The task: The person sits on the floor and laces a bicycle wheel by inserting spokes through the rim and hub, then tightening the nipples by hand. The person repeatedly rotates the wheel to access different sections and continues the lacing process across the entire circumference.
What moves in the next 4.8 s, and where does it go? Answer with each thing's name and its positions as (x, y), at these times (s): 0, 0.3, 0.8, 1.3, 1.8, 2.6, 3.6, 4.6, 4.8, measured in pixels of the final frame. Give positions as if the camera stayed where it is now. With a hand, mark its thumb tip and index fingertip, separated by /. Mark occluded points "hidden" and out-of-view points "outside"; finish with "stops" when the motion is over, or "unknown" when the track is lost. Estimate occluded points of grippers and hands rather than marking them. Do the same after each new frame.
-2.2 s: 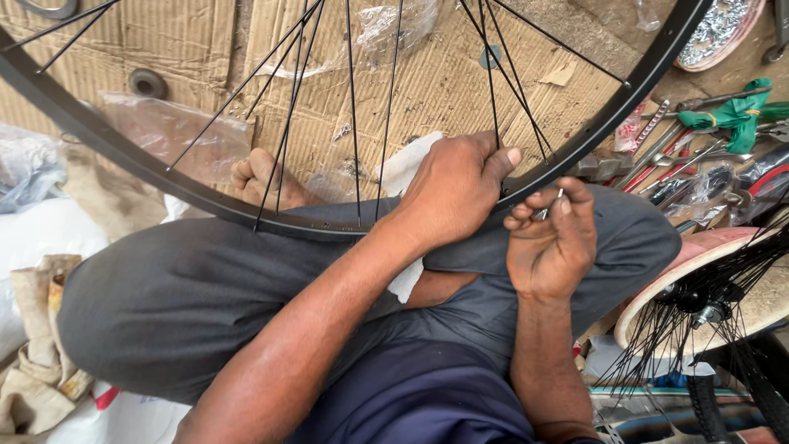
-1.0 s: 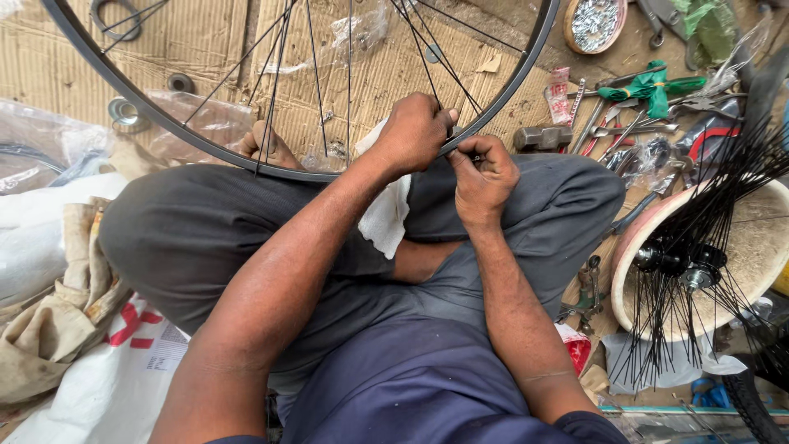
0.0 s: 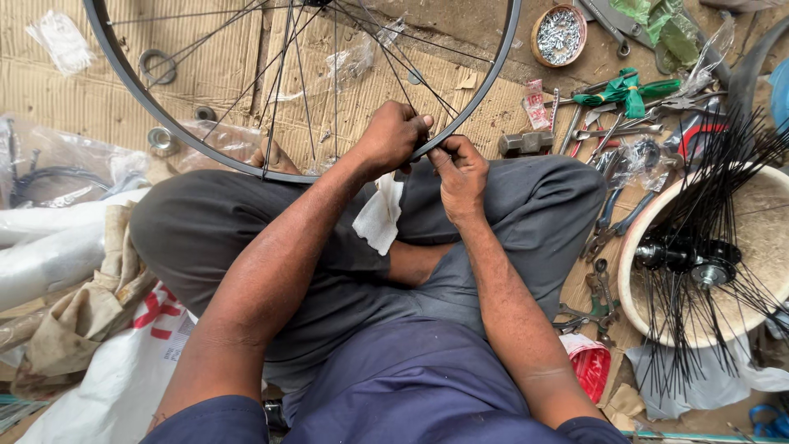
black spoked bicycle wheel: (302, 47) (307, 39) (302, 27) (306, 36) (304, 40) (304, 35) (316, 43) (313, 40) (331, 42)
left hand: (431, 115)/(423, 140) (428, 122)/(410, 132) (427, 132)/(414, 134) (431, 129)/(422, 129) (434, 120)/(411, 130) (434, 122)/(420, 125) (393, 157)/(370, 165) (407, 147)/(404, 138) (400, 149)/(393, 149)
right hand: (432, 149)/(434, 149) (429, 148)/(436, 145) (432, 147)/(437, 144) (435, 147)/(439, 146) (432, 143)/(435, 141) (431, 145)/(435, 141) (480, 131)/(485, 121) (476, 121)/(470, 122) (480, 126)/(480, 123)

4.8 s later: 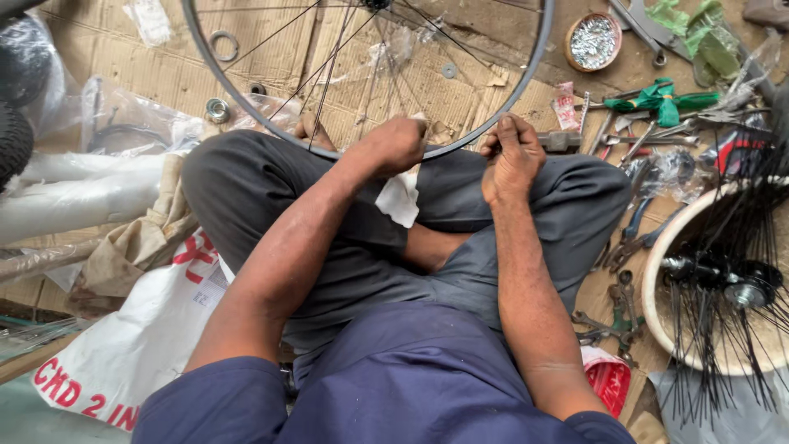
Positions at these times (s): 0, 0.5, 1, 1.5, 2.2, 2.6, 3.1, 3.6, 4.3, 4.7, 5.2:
black spoked bicycle wheel: (367, 37) (358, 47) (354, 38) (345, 23) (344, 19) (346, 21) (348, 17) (347, 18) (345, 10) (438, 23) (410, 15)
left hand: (427, 139)/(421, 140) (443, 115)/(436, 115) (462, 88)/(455, 97) (451, 67)/(440, 71) (451, 84)/(443, 86) (453, 88)/(445, 92) (450, 92)/(443, 93) (446, 91)/(439, 95) (440, 95)/(437, 104) (443, 78)/(431, 94) (450, 93)/(441, 89)
right hand: (505, 117)/(505, 115) (456, 139)/(462, 133) (485, 131)/(488, 126) (478, 122)/(481, 117) (463, 108)/(467, 102) (456, 106)/(461, 102) (449, 113)/(454, 112) (448, 113)/(454, 111) (444, 117)/(451, 114) (447, 103)/(455, 101) (450, 105)/(456, 97)

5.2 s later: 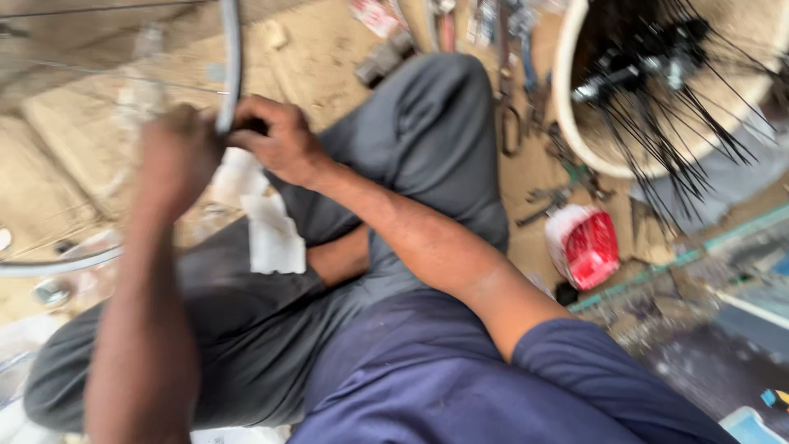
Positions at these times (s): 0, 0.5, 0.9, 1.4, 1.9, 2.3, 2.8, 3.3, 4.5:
black spoked bicycle wheel: (92, 86) (60, 140) (73, 164) (100, 167) (107, 173) (108, 172) (102, 166) (93, 160) (40, 149)
left hand: (221, 125)/(212, 126) (200, 113)/(205, 122) (198, 117)/(207, 126) (200, 117)/(210, 122) (200, 119)/(204, 124) (203, 117)/(209, 120) (201, 118)/(210, 122) (203, 116)/(211, 120) (193, 112)/(205, 122)
right hand: (232, 137)/(231, 125) (234, 140)/(234, 135) (285, 135)/(279, 125) (290, 156)/(289, 144) (307, 160)/(302, 149) (282, 160)/(283, 151) (299, 158)/(305, 153) (318, 161)/(318, 155) (242, 141)/(241, 134)

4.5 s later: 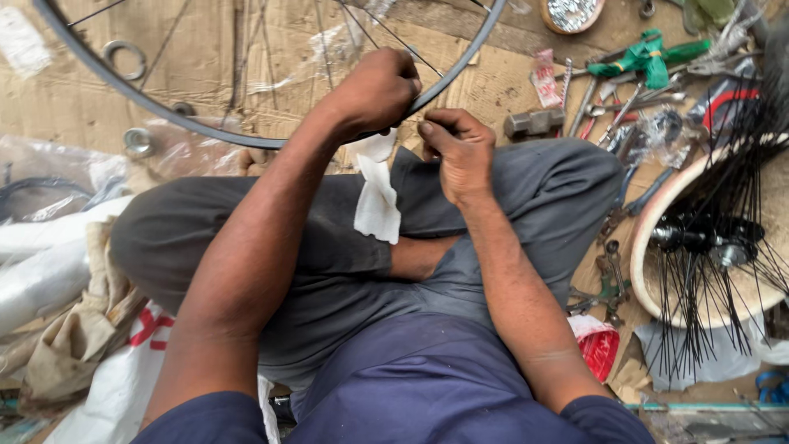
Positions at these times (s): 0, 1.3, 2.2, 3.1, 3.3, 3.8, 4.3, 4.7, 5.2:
black spoked bicycle wheel: (271, 35) (281, 43) (285, 34) outside outside outside outside outside outside
left hand: (415, 82)/(412, 93) (395, 94)/(398, 109) (417, 85)/(411, 98) (417, 80)/(396, 94) (415, 88)/(401, 96) (418, 85)/(405, 92) (419, 81)/(402, 94) (421, 78)/(396, 92) (397, 100)/(373, 108)
right hand: (425, 124)/(426, 117) (409, 115)/(421, 116) (420, 109)/(436, 103) (413, 112)/(421, 104) (415, 113)/(424, 106) (418, 112)/(425, 104) (416, 111)/(424, 103) (416, 111)/(423, 103) (404, 130)/(404, 126)

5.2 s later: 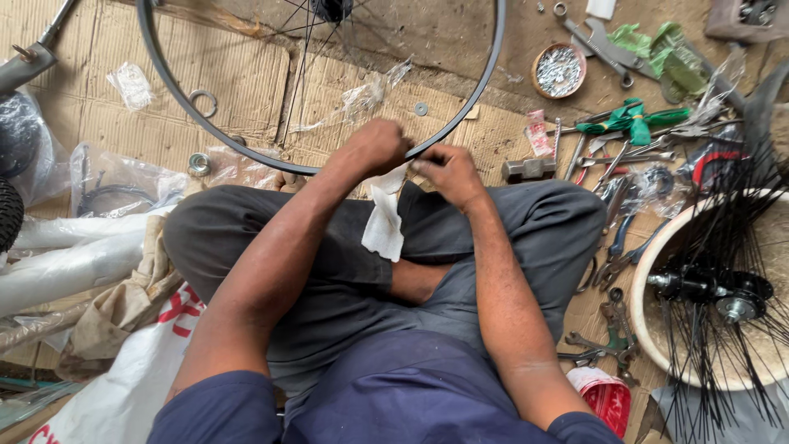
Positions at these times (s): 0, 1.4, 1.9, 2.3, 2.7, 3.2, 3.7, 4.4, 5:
black spoked bicycle wheel: (324, 43) (326, 30) (342, 52) (330, 64) (356, 74) (364, 77) (355, 87) (361, 76) (345, 61)
left hand: (412, 143)/(393, 151) (389, 72)/(391, 79) (399, 74)/(401, 60) (419, 135)/(407, 129) (403, 158)/(392, 144) (437, 154)/(427, 146) (437, 148)/(421, 145) (419, 148)/(410, 130) (418, 144)/(415, 142)
right hand: (416, 166)/(417, 163) (444, 124)/(448, 139) (479, 167)/(478, 151) (494, 153)/(496, 143) (455, 171)/(456, 169) (435, 178)/(438, 170) (429, 169)/(438, 170) (424, 169)/(435, 167) (421, 156)/(429, 151)

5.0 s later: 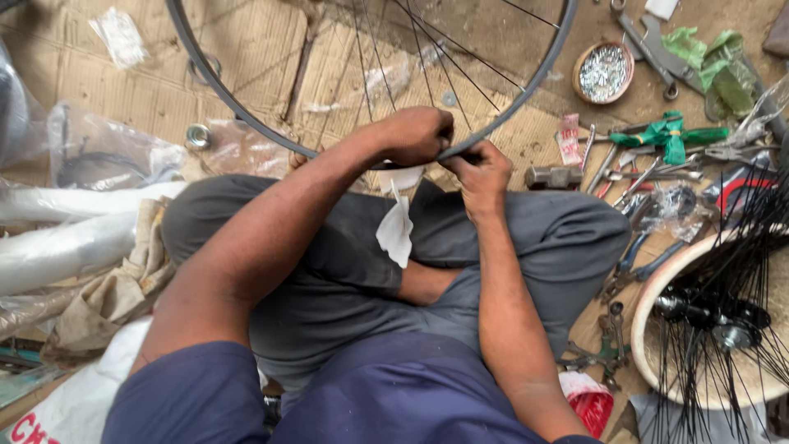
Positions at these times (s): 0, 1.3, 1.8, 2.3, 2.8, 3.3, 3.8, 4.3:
black spoked bicycle wheel: (372, 39) (358, 44) (352, 40) (356, 19) (362, 21) (370, 39) (371, 60) (365, 51)
left hand: (445, 146)/(442, 142) (452, 140)/(434, 142) (448, 150)/(434, 148) (449, 140)/(436, 138) (445, 150)/(422, 158) (409, 162)/(400, 167) (416, 148)/(408, 133) (467, 135)/(460, 131)
right hand: (446, 158)/(456, 154) (445, 159)/(450, 159) (445, 166)/(449, 165) (496, 157)/(495, 144) (518, 147)/(513, 138) (488, 145)/(490, 135) stops

